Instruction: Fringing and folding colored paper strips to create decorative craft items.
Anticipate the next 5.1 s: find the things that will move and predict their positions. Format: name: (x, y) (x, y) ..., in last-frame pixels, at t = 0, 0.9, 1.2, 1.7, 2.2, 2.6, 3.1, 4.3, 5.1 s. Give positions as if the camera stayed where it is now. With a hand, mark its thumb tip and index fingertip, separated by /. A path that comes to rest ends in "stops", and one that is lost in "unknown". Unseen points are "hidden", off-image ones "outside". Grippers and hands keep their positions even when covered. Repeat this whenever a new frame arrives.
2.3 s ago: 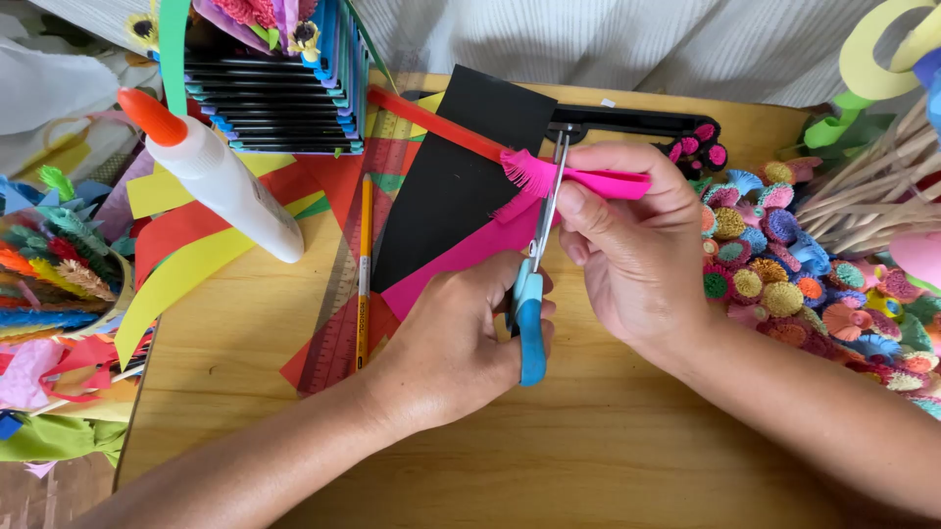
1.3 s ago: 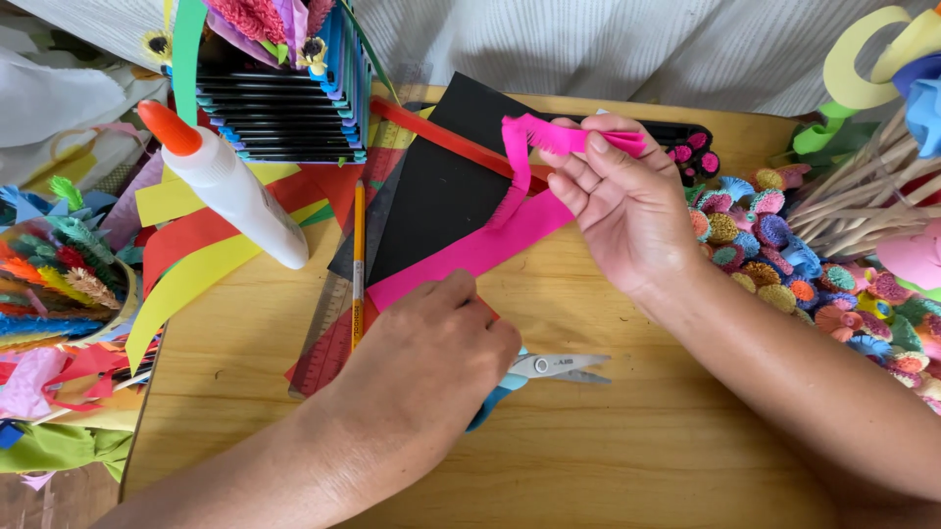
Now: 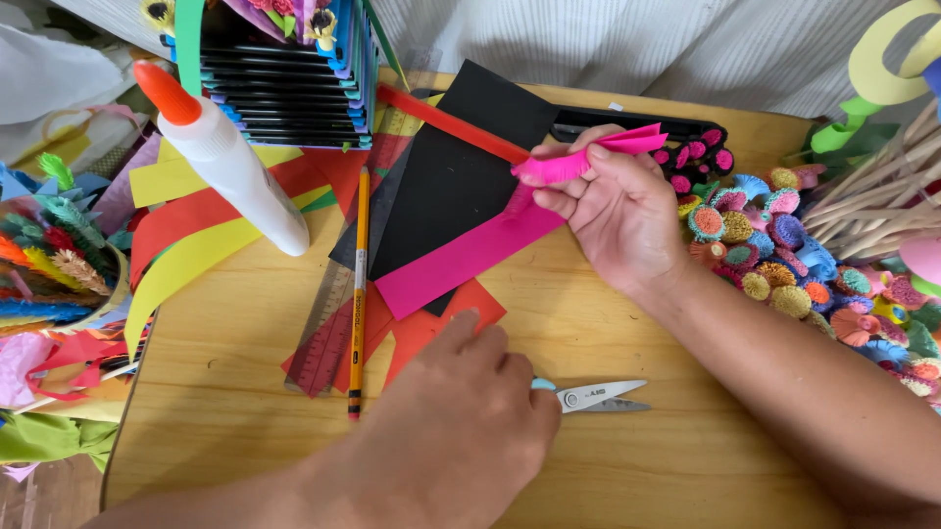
fringed pink paper strip: (556, 169) (527, 197) (523, 214) (519, 208) (523, 206) (520, 206) (518, 211) (520, 212) (517, 204)
left hand: (522, 417)/(511, 417) (491, 207)/(502, 209) (503, 219)/(495, 229) (491, 211)/(485, 227) (486, 209)/(486, 233) (488, 207)/(476, 231) (480, 209)/(476, 225) (494, 205)/(489, 226) (491, 208)/(485, 220)
right hand: (593, 151)/(578, 150) (555, 174)/(546, 176) (536, 200)/(530, 188) (522, 214)/(518, 179) (498, 234)/(499, 171) (512, 232)/(501, 171) (504, 227)/(499, 177) (497, 233)/(493, 176) (512, 214)/(502, 173)

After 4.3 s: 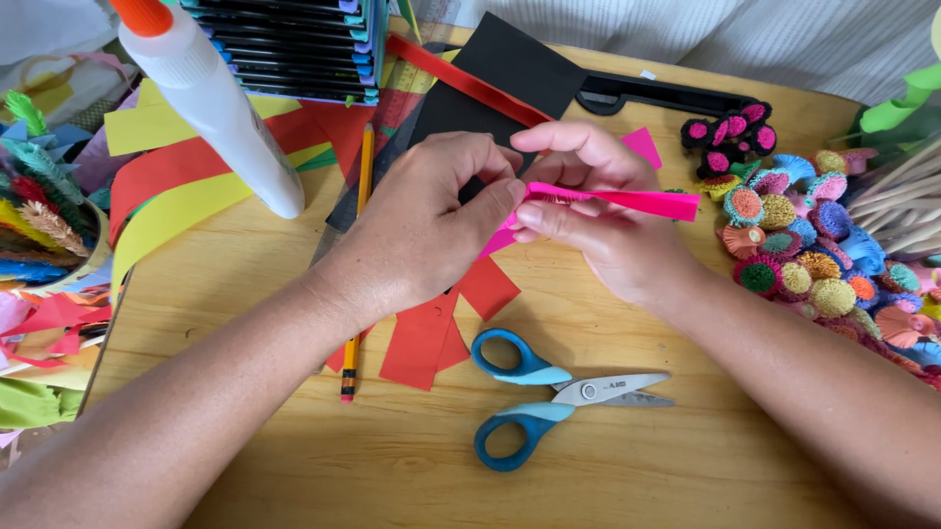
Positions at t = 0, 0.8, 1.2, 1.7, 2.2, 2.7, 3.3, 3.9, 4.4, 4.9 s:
right hand: (519, 214)/(518, 150) (537, 193)/(528, 148) (522, 223)/(522, 147) (530, 214)/(516, 146) (540, 183)/(530, 164) (532, 203)/(520, 153) (541, 193)/(527, 152) (526, 209)/(519, 156) (545, 208)/(520, 154) (530, 209)/(524, 152)

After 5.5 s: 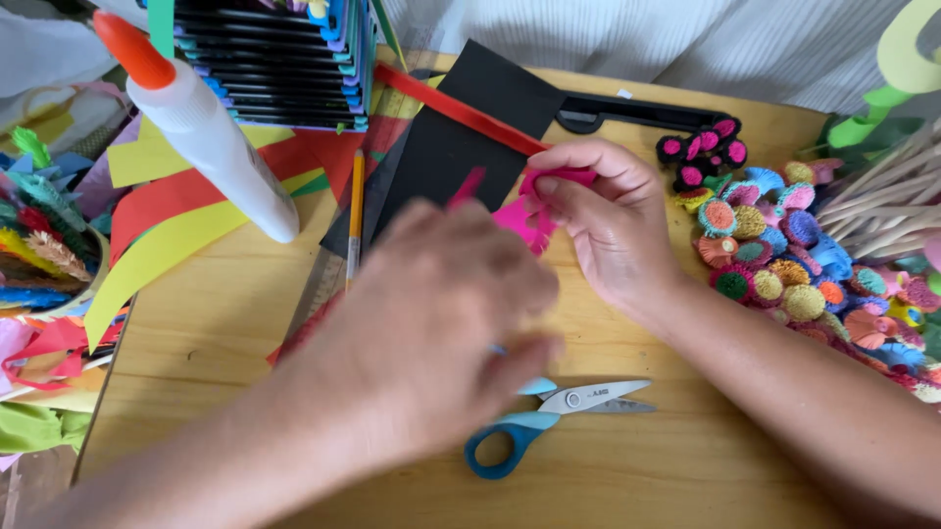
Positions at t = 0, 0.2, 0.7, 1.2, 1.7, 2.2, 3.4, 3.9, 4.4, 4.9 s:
blue-handled scissors: (556, 404) (556, 404) (558, 406) (599, 357) (541, 206) (556, 201) (542, 218) stops
fringed pink paper strip: (532, 184) (500, 170) (488, 169) (549, 100) (576, 91) (557, 107) (571, 116) (555, 126) stops
left hand: (559, 347)/(520, 323) (541, 405)/(532, 403) (500, 400)/(505, 382) (543, 417)/(535, 369) (528, 334)/(587, 230) (555, 322)/(583, 210) (520, 299)/(543, 192) (545, 299)/(544, 190) (544, 293)/(547, 197) (545, 289)/(558, 206)
right hand: (540, 188)/(539, 164) (548, 177)/(546, 156) (546, 174)/(546, 153) (616, 110)/(620, 90) (627, 102)/(631, 78) (616, 113)/(619, 97) (629, 137)/(638, 111) (605, 157)/(625, 134) stops

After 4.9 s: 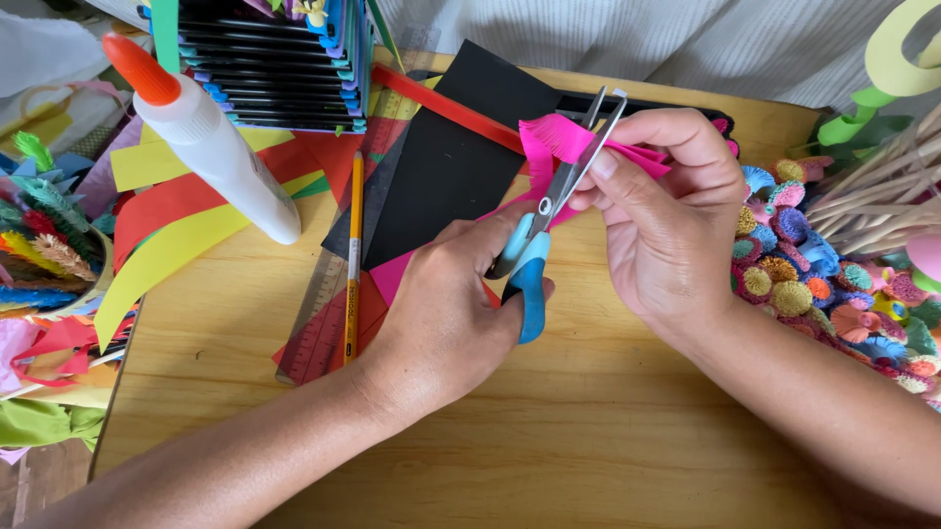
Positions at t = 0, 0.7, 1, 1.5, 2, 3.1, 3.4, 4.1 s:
left hand: (542, 288)/(555, 206) (539, 294)/(558, 212) (535, 285)/(542, 267) (534, 290)/(533, 276) (534, 287)/(530, 272) (512, 288)/(540, 256) (516, 292)/(535, 276) (522, 297)/(542, 251)

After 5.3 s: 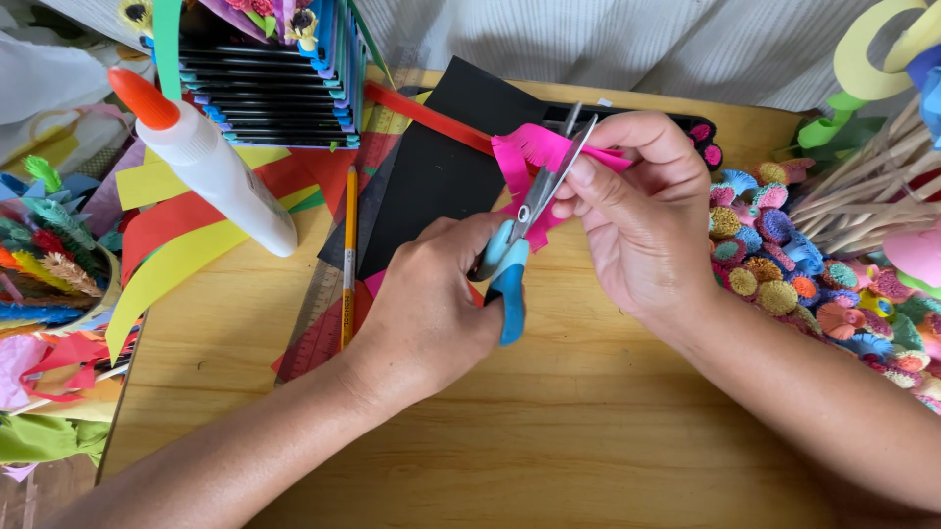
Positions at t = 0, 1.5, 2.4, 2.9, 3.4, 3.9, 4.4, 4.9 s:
left hand: (499, 295)/(544, 243) (500, 298)/(544, 251) (494, 293)/(510, 285) (494, 291)/(535, 250) (491, 296)/(529, 242) (499, 302)/(530, 256) (500, 301)/(525, 275) (493, 300)/(513, 285)

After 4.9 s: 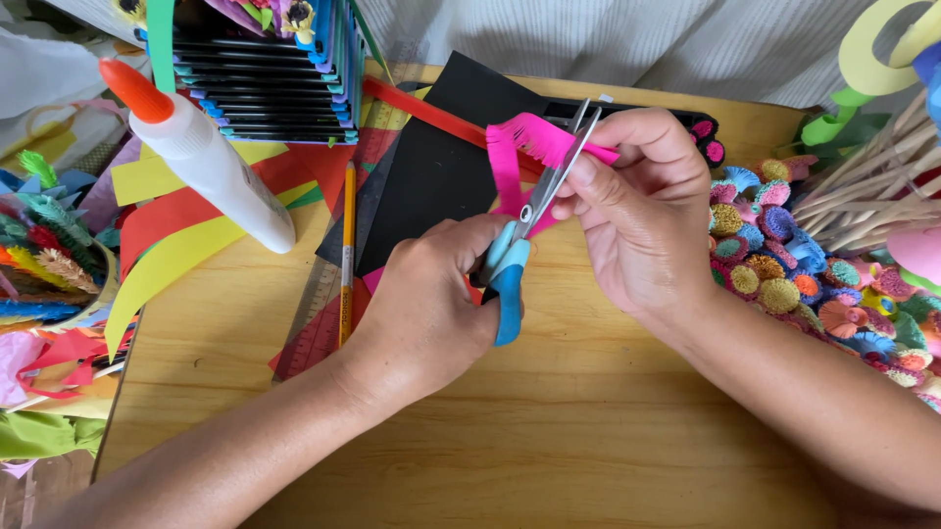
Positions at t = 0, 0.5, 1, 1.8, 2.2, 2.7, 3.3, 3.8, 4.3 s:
left hand: (493, 297)/(513, 282) (485, 292)/(501, 284) (490, 295)/(520, 251) (494, 299)/(517, 256) (490, 295)/(515, 265) (499, 303)/(513, 270) (499, 302)/(505, 279) (502, 304)/(521, 270) (499, 303)/(510, 283)

